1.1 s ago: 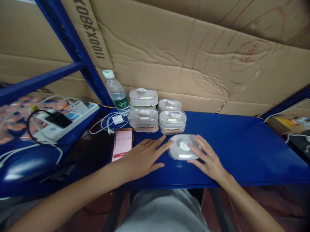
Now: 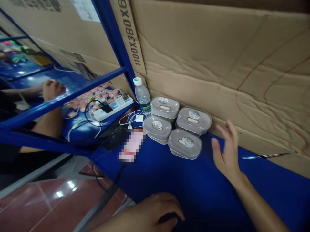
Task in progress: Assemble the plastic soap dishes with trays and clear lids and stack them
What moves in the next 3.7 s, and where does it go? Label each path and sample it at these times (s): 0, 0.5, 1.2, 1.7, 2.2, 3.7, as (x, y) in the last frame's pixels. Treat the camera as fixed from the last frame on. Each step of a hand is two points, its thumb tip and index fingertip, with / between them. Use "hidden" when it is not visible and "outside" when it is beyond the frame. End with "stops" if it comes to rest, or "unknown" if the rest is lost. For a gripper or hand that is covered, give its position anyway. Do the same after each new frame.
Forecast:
grey soap dish with tray: (157, 128) (157, 128) (157, 128) (160, 131) (154, 160) (158, 161)
grey soap dish with tray: (185, 144) (185, 144) (185, 144) (185, 144) (189, 182) (196, 187)
clear lid with sticker: (157, 126) (157, 126) (157, 126) (160, 129) (154, 158) (221, 157)
clear lid with sticker: (186, 142) (186, 142) (186, 142) (185, 142) (195, 185) (251, 165)
left hand: (176, 228)/(188, 227) (138, 158)/(153, 153) (146, 139)/(153, 128) (151, 138)/(157, 126) (141, 167)/(149, 155) (203, 166)/(211, 163)
right hand: (214, 143)/(219, 127) (202, 171)/(199, 151) (192, 158)/(188, 139) (190, 158)/(189, 139) (201, 204)/(198, 186) (250, 187)/(251, 172)

